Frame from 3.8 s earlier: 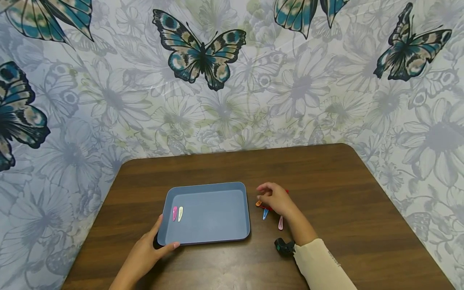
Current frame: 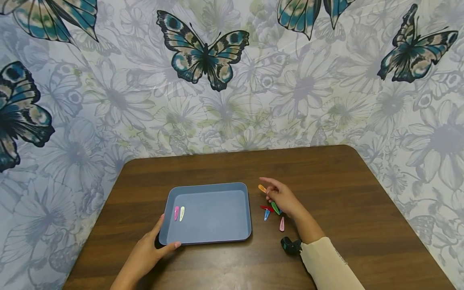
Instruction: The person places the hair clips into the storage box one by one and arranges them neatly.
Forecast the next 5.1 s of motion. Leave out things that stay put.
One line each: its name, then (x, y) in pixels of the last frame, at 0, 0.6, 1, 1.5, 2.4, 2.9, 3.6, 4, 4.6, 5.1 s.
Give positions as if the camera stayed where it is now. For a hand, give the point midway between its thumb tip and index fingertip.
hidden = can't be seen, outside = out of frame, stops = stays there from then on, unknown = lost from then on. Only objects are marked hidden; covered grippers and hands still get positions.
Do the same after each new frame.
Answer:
orange hair clip: (264, 190) (262, 191) (257, 193) (249, 190) (227, 184) (217, 181) (202, 187) (197, 192) (193, 201) (193, 207)
right hand: (257, 185) (254, 188) (249, 189) (242, 186) (222, 183) (212, 180) (198, 186) (193, 191) (190, 200) (187, 205)

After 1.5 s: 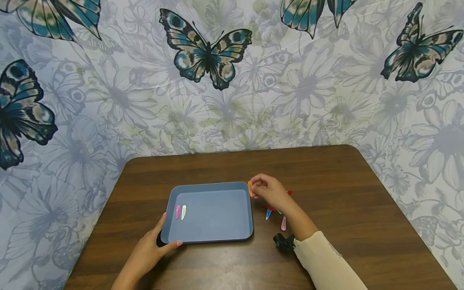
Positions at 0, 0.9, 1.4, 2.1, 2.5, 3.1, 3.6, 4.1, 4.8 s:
orange hair clip: (251, 189) (229, 183) (219, 180) (204, 186) (199, 191) (195, 200) (195, 206) (194, 208) (189, 212)
right hand: (244, 186) (224, 181) (214, 179) (199, 185) (194, 190) (191, 199) (189, 203) (187, 204) (186, 207)

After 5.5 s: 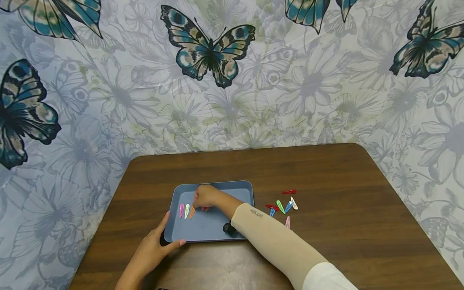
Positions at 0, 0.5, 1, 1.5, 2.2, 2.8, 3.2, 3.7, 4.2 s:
right hand: (190, 207) (190, 206) (188, 201) (186, 195) (197, 186) (231, 181) (250, 185) (265, 195) (274, 209)

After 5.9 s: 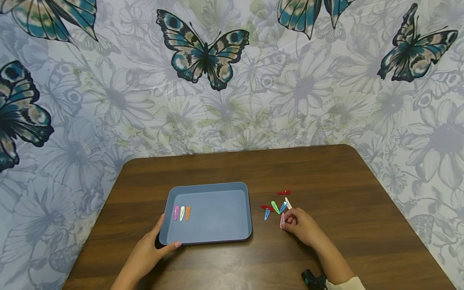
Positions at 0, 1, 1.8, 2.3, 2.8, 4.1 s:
light pink hair clip: (282, 221) (285, 212) (266, 208) (261, 207) (254, 206) (225, 193)
right hand: (278, 223) (278, 213) (265, 204) (257, 202) (247, 199) (222, 189)

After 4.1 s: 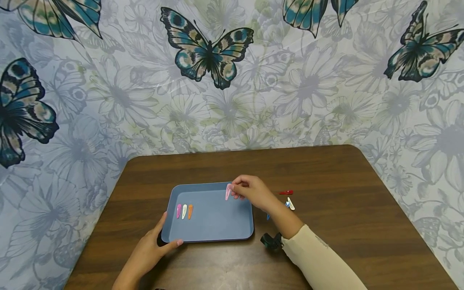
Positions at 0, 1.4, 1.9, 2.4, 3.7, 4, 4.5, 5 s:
light pink hair clip: (228, 192) (204, 191) (199, 198) (197, 206) (196, 211) stops
right hand: (224, 188) (200, 188) (194, 194) (193, 201) (194, 208) (194, 208) (194, 207) (193, 200)

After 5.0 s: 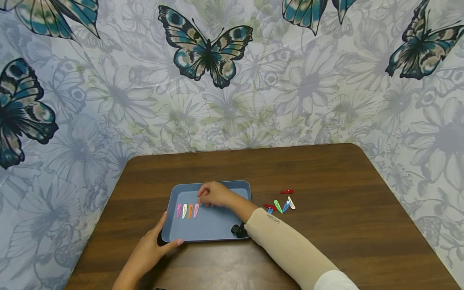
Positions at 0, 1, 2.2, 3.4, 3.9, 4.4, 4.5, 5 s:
right hand: (193, 200) (202, 185) (251, 181) (274, 196) stops

